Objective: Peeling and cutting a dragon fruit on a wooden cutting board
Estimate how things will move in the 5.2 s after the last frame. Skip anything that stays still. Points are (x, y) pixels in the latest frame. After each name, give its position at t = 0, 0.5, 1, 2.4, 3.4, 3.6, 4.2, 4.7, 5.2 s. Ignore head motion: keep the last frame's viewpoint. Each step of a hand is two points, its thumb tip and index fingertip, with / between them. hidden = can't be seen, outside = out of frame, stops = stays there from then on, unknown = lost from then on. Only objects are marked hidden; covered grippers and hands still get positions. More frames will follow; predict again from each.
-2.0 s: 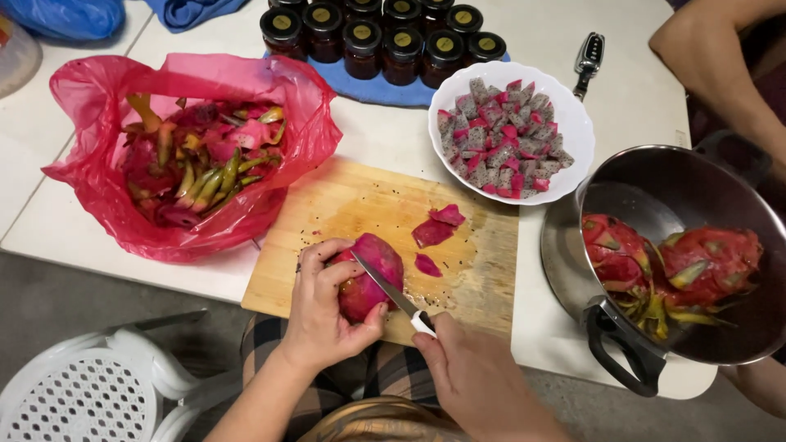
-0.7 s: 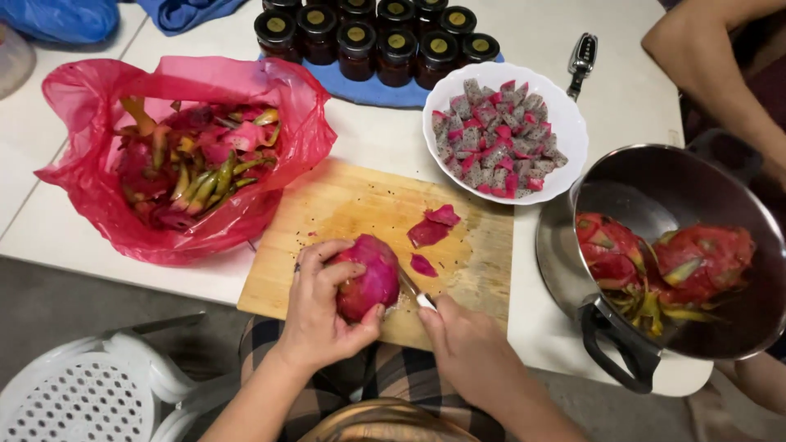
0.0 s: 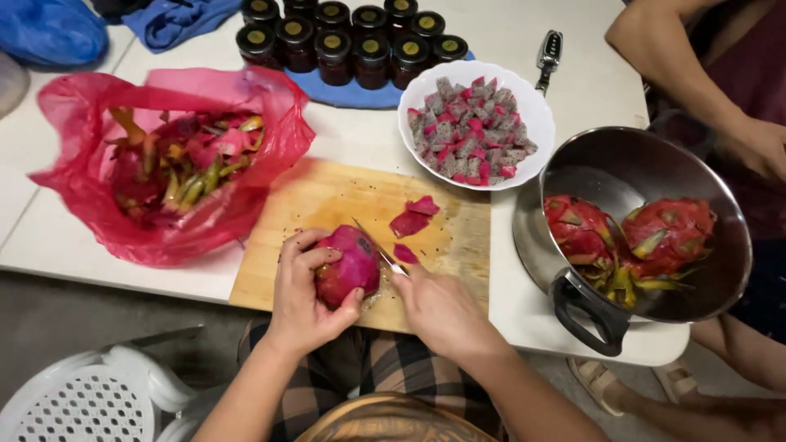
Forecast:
partly peeled dragon fruit: (346, 265) (315, 263) (307, 268) (320, 249) (329, 242) (332, 245) (334, 245) (339, 249) (342, 251)
paring knife with black and white handle: (387, 257) (380, 269) (353, 271) (350, 264) (356, 239) (379, 253) (379, 259) (381, 254) (387, 251)
left hand: (359, 289)/(332, 256) (316, 288)/(290, 254) (334, 291)/(300, 229) (337, 270)/(303, 223) (351, 266)/(315, 223) (352, 265)/(318, 220) (354, 270)/(320, 221) (358, 273)/(325, 224) (362, 272)/(328, 224)
right hand: (395, 277)/(408, 292) (400, 295)/(401, 321) (369, 304)/(389, 312) (365, 296)/(382, 289) (376, 273)/(392, 274) (397, 285)/(413, 285) (406, 294)/(424, 294) (399, 282)/(416, 283) (402, 279)/(423, 288)

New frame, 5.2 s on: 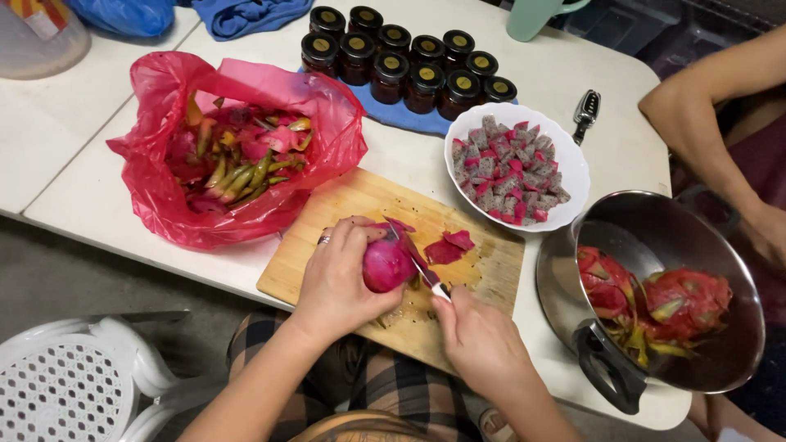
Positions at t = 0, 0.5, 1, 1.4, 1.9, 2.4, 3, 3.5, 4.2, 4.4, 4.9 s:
partly peeled dragon fruit: (386, 262) (391, 257) (387, 252) (380, 258) (382, 269) (387, 280) (390, 280) (390, 279) (392, 286) (400, 291) (401, 286)
paring knife with black and white handle: (424, 269) (425, 262) (414, 241) (412, 253) (438, 292) (419, 272) (420, 267) (431, 278) (434, 274) (442, 285) (443, 293)
left hand: (401, 286)/(378, 233) (403, 283)/(384, 232) (401, 282)/(383, 229) (397, 285)/(377, 233) (391, 307)/(384, 247) (397, 314)/(389, 261) (393, 313)/(391, 267) (391, 311)/(399, 271) (389, 318)/(399, 284) (393, 316)/(411, 294) (423, 327)/(407, 253)
right hand: (436, 299)/(452, 311) (432, 280)/(445, 299) (429, 265)/(435, 282) (429, 266)/(433, 288) (456, 320)/(469, 343) (434, 303)/(439, 308) (438, 298)/(447, 321) (443, 302)/(440, 324) (435, 289)/(436, 326) (455, 303)/(451, 338) (454, 315)/(452, 345)

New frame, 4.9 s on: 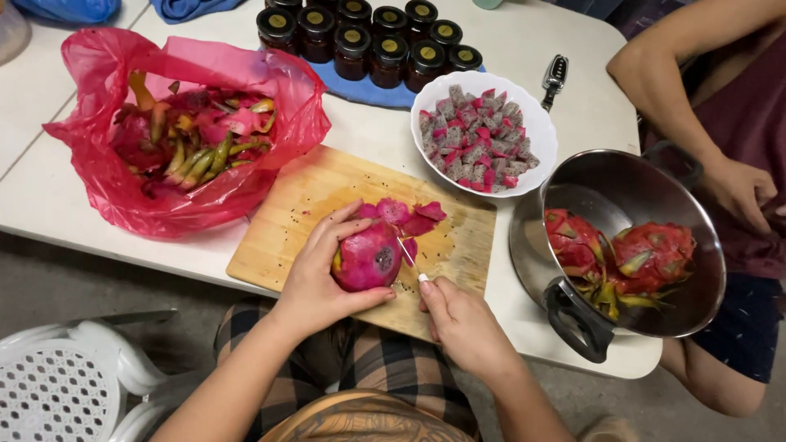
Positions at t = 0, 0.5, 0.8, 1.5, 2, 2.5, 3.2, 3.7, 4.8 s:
partly peeled dragon fruit: (366, 257) (370, 259) (372, 260) (373, 257) (379, 257) (381, 259) (382, 259) (381, 258) (370, 251)
paring knife with black and white handle: (413, 263) (414, 277) (402, 282) (394, 274) (403, 260) (413, 257) (404, 251) (399, 234) (420, 262)
left hand: (392, 296)/(368, 223) (389, 283)/(364, 232) (396, 283)/(364, 234) (400, 280)/(362, 232) (403, 278)/(366, 231) (402, 277)/(371, 229) (403, 280)/(375, 236) (405, 278)/(379, 234) (384, 287)/(362, 227)
right hand: (423, 283)/(424, 313) (428, 312)/(438, 320) (415, 320)/(430, 321) (403, 311)/(428, 317) (409, 293)/(432, 301) (422, 284)/(436, 292) (416, 281)/(431, 291) (416, 261)/(426, 280) (438, 290)/(432, 319)

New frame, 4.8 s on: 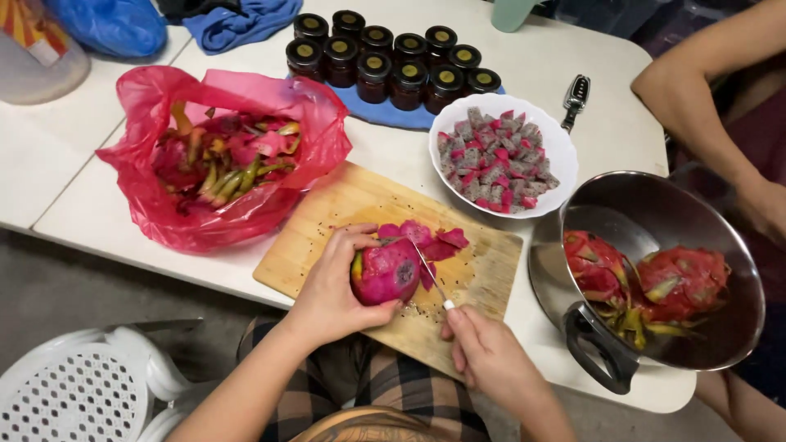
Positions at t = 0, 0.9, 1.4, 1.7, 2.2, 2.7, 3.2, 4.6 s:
partly peeled dragon fruit: (384, 271) (346, 260) (361, 253) (359, 254) (361, 251) (361, 252) (362, 251) (368, 258)
paring knife with black and white handle: (435, 282) (396, 284) (399, 258) (401, 257) (398, 285) (388, 265) (387, 255) (401, 255)
left hand: (398, 307)/(378, 247) (344, 302)/(348, 223) (368, 287)/(375, 217) (373, 272)/(362, 211) (371, 273)/(358, 224) (369, 273)/(360, 230) (374, 280)/(358, 238) (379, 290)/(375, 228)
right hand: (451, 312)/(445, 341) (415, 316)/(433, 335) (409, 280)/(415, 301) (413, 287)/(427, 308) (414, 323)/(433, 331) (400, 300)/(417, 302) (400, 291)/(419, 293) (417, 285)/(428, 310)

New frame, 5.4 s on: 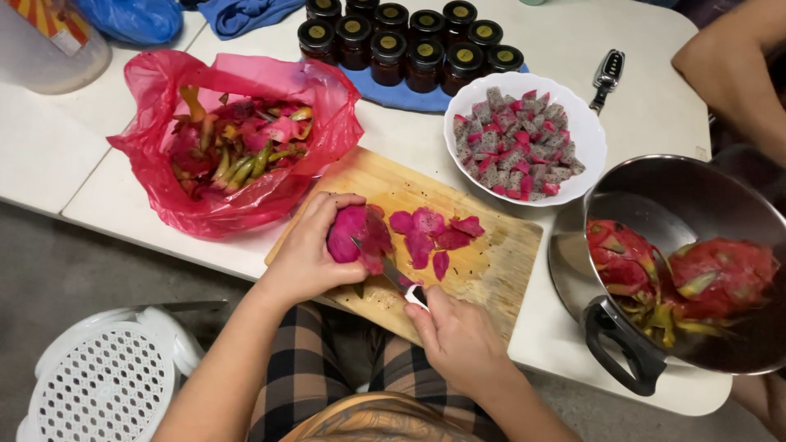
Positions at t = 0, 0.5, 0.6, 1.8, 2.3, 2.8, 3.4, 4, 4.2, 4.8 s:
paring knife with black and white handle: (395, 276) (396, 275) (397, 275) (388, 247) (404, 257) (416, 256) (394, 252) (382, 262) (376, 258) (405, 275)
left hand: (367, 269)/(365, 203) (366, 273)/(359, 203) (368, 275)/(359, 203) (372, 264)/(355, 209) (374, 258)/(356, 210) (380, 257)/(365, 208) (371, 280)/(351, 208) (378, 281)/(352, 217) (365, 263)/(352, 217) (370, 272)/(351, 199)
right hand: (411, 310)/(429, 310) (411, 307)/(433, 306) (412, 306)/(433, 305) (402, 278)/(423, 280) (411, 279)/(424, 275) (418, 277)/(436, 288) (406, 273)/(407, 291) (398, 293)/(416, 288) (396, 293)/(413, 285) (419, 305)/(438, 303)

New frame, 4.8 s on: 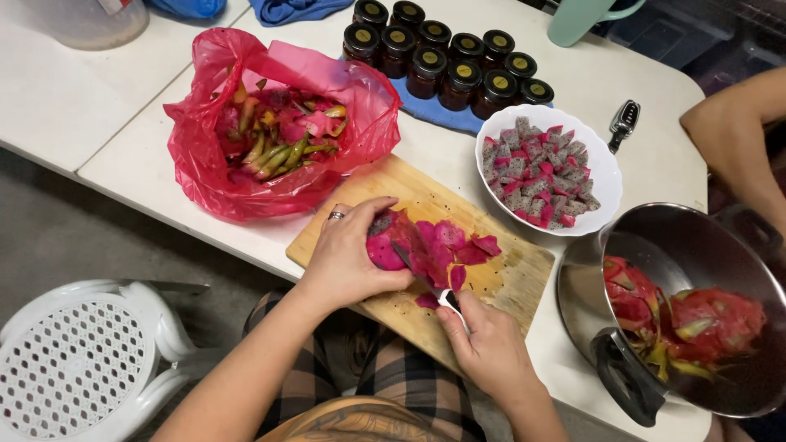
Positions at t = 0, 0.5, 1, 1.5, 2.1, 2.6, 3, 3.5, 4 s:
partly peeled dragon fruit: (392, 242) (403, 245) (407, 247) (406, 244) (406, 249) (403, 247) (404, 247) (400, 251) (383, 245)
paring knife with black and white handle: (430, 282) (435, 286) (429, 277) (426, 263) (426, 258) (436, 262) (438, 262) (438, 264) (448, 260)
left hand: (405, 275)/(395, 202) (418, 282)/(405, 215) (422, 280)/(409, 216) (423, 277)/(406, 218) (426, 277)/(406, 220) (427, 280)/(407, 225) (424, 284)/(409, 226) (420, 283)/(406, 224) (404, 276)/(390, 219)
right hand: (442, 314)/(458, 314) (448, 314)/(462, 313) (442, 309)/(455, 306) (437, 297)/(452, 291) (440, 293)/(451, 292) (445, 291)/(451, 299) (447, 286)/(447, 293) (449, 283)/(447, 297) (462, 286)/(453, 314)

